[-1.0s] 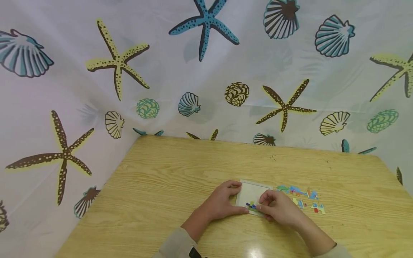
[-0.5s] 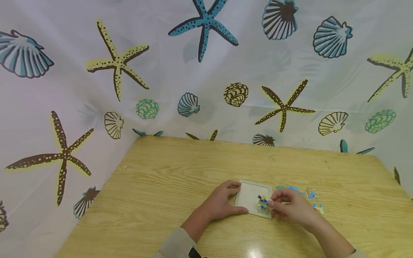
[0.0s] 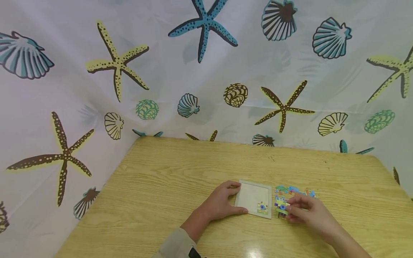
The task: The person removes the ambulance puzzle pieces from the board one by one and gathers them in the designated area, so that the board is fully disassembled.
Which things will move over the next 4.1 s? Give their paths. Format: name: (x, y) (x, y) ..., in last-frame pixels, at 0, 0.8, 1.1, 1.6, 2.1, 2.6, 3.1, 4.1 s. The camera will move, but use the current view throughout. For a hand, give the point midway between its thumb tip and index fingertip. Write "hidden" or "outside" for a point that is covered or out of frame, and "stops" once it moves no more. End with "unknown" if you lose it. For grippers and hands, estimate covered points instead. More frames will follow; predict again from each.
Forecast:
blue and yellow puzzle piece: (281, 206) (299, 217) (299, 217) hidden hidden hidden hidden (301, 218)
green puzzle piece with blue wheel: (263, 208) (263, 208) (263, 208) (263, 208) (263, 208) (262, 208) (270, 207) (316, 217)
right hand: (268, 198) (282, 207) (282, 207) (259, 199) (246, 197) (246, 196) (253, 195) (295, 204)

